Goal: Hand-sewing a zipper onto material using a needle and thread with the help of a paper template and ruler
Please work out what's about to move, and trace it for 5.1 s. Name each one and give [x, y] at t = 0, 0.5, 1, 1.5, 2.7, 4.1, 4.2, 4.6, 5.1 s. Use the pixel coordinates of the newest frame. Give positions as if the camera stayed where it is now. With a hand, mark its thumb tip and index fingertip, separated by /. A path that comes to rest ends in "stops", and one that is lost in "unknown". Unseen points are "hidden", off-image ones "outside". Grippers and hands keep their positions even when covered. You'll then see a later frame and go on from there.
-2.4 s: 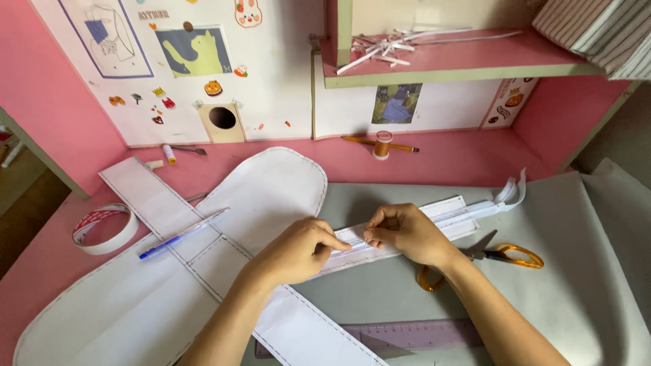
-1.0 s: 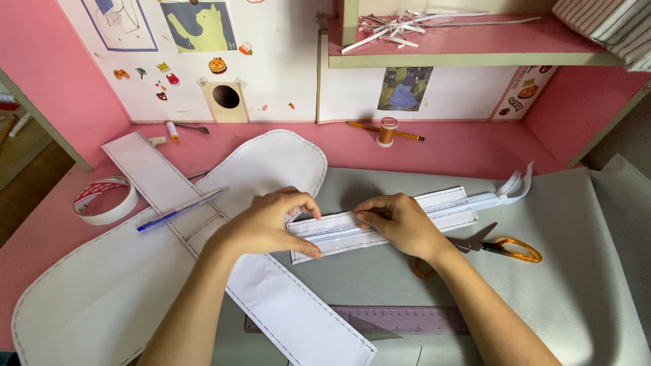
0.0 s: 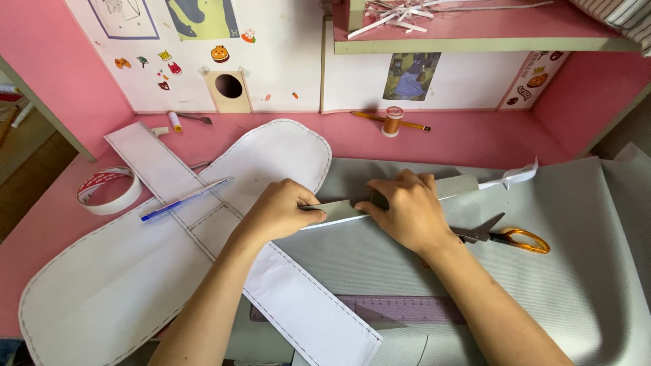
sewing needle with thread: [356, 206] [354, 207] [357, 210] [355, 209] [392, 162] [362, 195] [362, 196] [362, 202] [386, 184]
left hand: [323, 219]/[322, 214] [325, 227]/[333, 206] [328, 216]/[333, 203] [319, 217]/[326, 204] [336, 243]/[341, 231] [361, 221]/[356, 197] [364, 221]/[363, 199] [364, 221]/[368, 220] [362, 219]/[361, 221]
right hand: [360, 207]/[370, 187] [362, 219]/[354, 204] [367, 216]/[356, 206] [367, 219]/[356, 207] [394, 161]/[391, 161] [368, 190]/[366, 198] [364, 194]/[360, 198] [366, 196]/[366, 203] [392, 164]/[381, 173]

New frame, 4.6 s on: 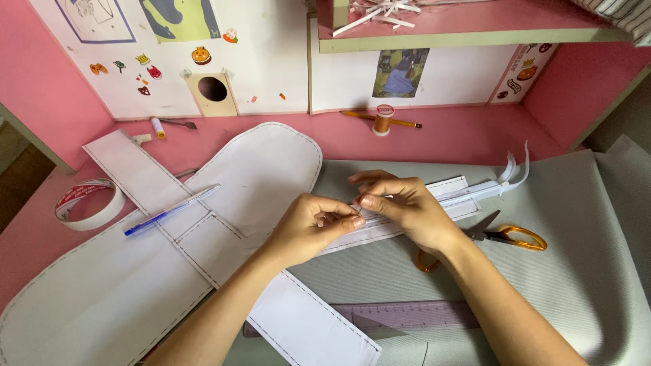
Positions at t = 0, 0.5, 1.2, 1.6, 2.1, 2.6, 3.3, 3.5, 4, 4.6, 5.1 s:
grey fabric strip with white zipper and paper backing: [384, 221] [384, 221] [384, 221] [401, 212] [386, 215] [386, 213] [384, 212] [384, 213] [382, 215] [381, 206] [360, 204]
sewing needle with thread: [355, 206] [380, 186] [390, 173] [416, 153] [354, 206] [357, 217] [357, 217] [359, 219] [357, 216] [414, 172] [351, 203]
left hand: [358, 226]/[362, 224] [356, 223]/[355, 225] [349, 218]/[357, 202] [349, 250]/[360, 235] [348, 240]/[341, 243] [345, 232]/[341, 241] [342, 231]/[337, 241] [339, 229]/[337, 242] [337, 220]/[346, 222] [332, 212]/[333, 210] [336, 215]/[337, 209]
right hand: [359, 200]/[359, 208] [385, 165]/[374, 174] [397, 170]/[391, 145] [425, 150]/[425, 147] [366, 208]/[355, 196] [361, 212]/[355, 206] [359, 216]/[357, 213] [359, 217]/[356, 215] [360, 221]/[360, 219] [418, 174]/[419, 163] [357, 203]/[355, 193]

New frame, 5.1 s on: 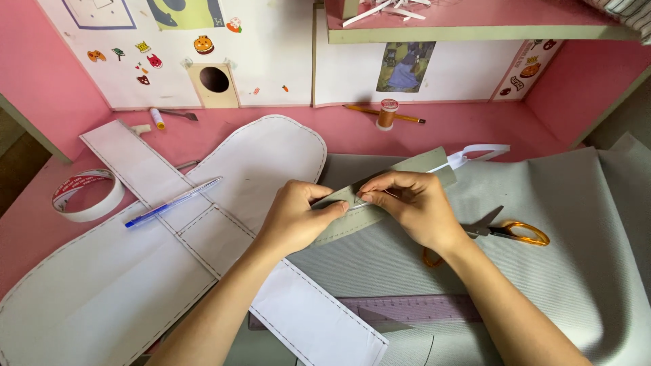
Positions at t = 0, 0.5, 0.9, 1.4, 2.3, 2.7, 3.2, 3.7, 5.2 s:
grey fabric strip with white zipper and paper backing: [368, 198] [367, 204] [366, 204] [366, 195] [367, 175] [376, 174] [379, 177] [379, 177] [369, 176]
sewing needle with thread: [357, 197] [356, 200] [353, 203] [346, 207] [352, 198] [349, 194] hidden hidden [333, 176]
left hand: [341, 209]/[341, 204] [340, 210]/[343, 209] [340, 210]/[340, 212] [336, 213]/[334, 212] [330, 198]/[337, 197] [340, 184]/[346, 185] [351, 189]/[360, 189] [346, 183]/[353, 185] [327, 167]/[330, 174]
right hand: [363, 197]/[361, 187] [363, 197]/[360, 189] [360, 200]/[357, 194] [354, 204]/[351, 210] [359, 201]/[355, 200] [359, 193]/[348, 195] [362, 194]/[354, 208] [362, 191]/[356, 204] [369, 168]/[375, 165]

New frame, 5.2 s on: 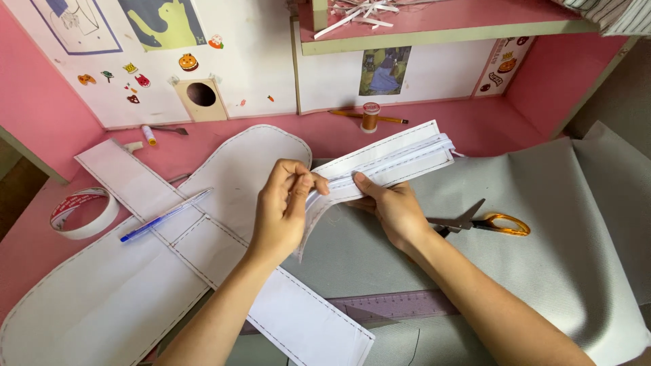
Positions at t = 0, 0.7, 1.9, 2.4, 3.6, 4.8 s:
grey fabric strip with white zipper and paper backing: [351, 180] [374, 165] [363, 188] [362, 209] stops
sewing needle with thread: [312, 183] [284, 171] [285, 193] [305, 188] [439, 149] [334, 207]
left hand: [306, 174]/[309, 181] [279, 173]/[281, 175] [275, 198]/[255, 213] [300, 190]/[299, 160] [315, 207]/[318, 203] [321, 235]/[327, 227]
right hand: [350, 172]/[358, 169] [380, 149]/[388, 150] [464, 140]/[482, 139] [381, 164]/[378, 145] [433, 151]/[435, 146] [336, 206]/[330, 203]

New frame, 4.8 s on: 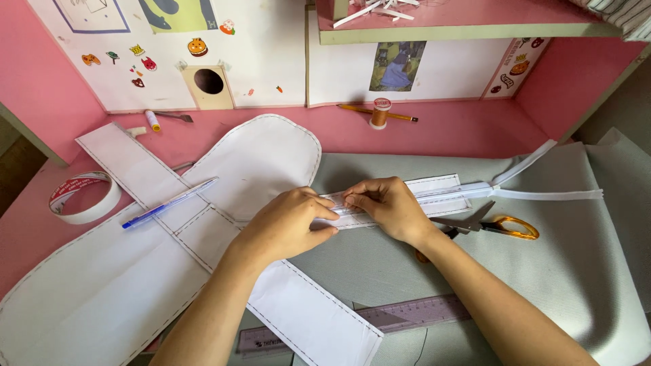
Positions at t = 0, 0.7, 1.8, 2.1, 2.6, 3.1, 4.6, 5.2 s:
grey fabric strip with white zipper and paper backing: [371, 203] [373, 204] [371, 202] [370, 201] [372, 200] [363, 200] [380, 217] [372, 222]
sewing needle with thread: [344, 201] [345, 202] [347, 196] [348, 198] [353, 192] hidden [344, 193] [307, 163]
left hand: [331, 228]/[337, 221] [329, 229]/[325, 230] [325, 204]/[328, 221] [328, 194]/[331, 205] [328, 199]/[333, 207] [320, 201]/[327, 206] [344, 197]/[346, 197] [307, 161]/[310, 159]
right hand: [346, 200]/[340, 197] [347, 199]/[341, 197] [349, 196]/[345, 201] [352, 195]/[348, 201] [353, 187]/[348, 191] [362, 182]/[354, 187] [360, 182]/[379, 212] [353, 191]/[374, 209]

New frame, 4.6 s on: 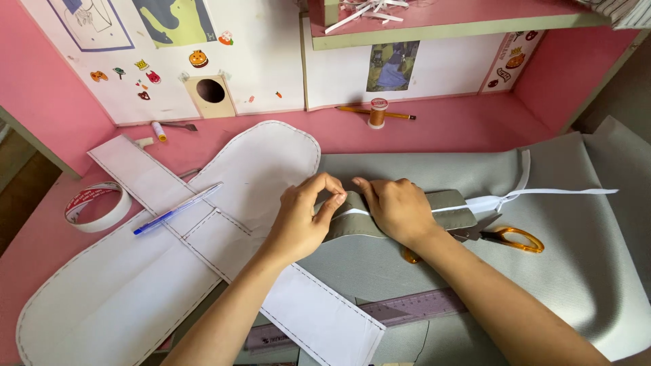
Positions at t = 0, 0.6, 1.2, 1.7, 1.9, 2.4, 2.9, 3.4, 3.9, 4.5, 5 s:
grey fabric strip with white zipper and paper backing: [378, 215] [371, 220] [383, 210] [390, 209] [392, 207] stops
sewing needle with thread: [342, 192] [304, 164] [284, 162] [317, 184] [346, 189] [401, 146] [365, 161] [346, 183] [346, 181] [417, 137] [396, 153]
left hand: [342, 196]/[344, 196] [305, 163]/[308, 161] [281, 163]/[287, 167] [309, 182]/[334, 162] [336, 196]/[333, 142] [331, 181]/[333, 149] [352, 190]/[354, 178] [354, 195]/[352, 188] [351, 199]/[354, 191] [361, 222]/[369, 200] [325, 218]/[323, 222]
right hand: [357, 181]/[378, 210] [352, 190]/[373, 207] [370, 176]/[387, 196] [365, 169]/[365, 171] [350, 189]/[333, 178] [398, 148]/[391, 151] [369, 164]/[361, 166] [347, 184]/[343, 188] [348, 184]/[343, 184] [419, 142]/[416, 146] [396, 155]/[392, 162]

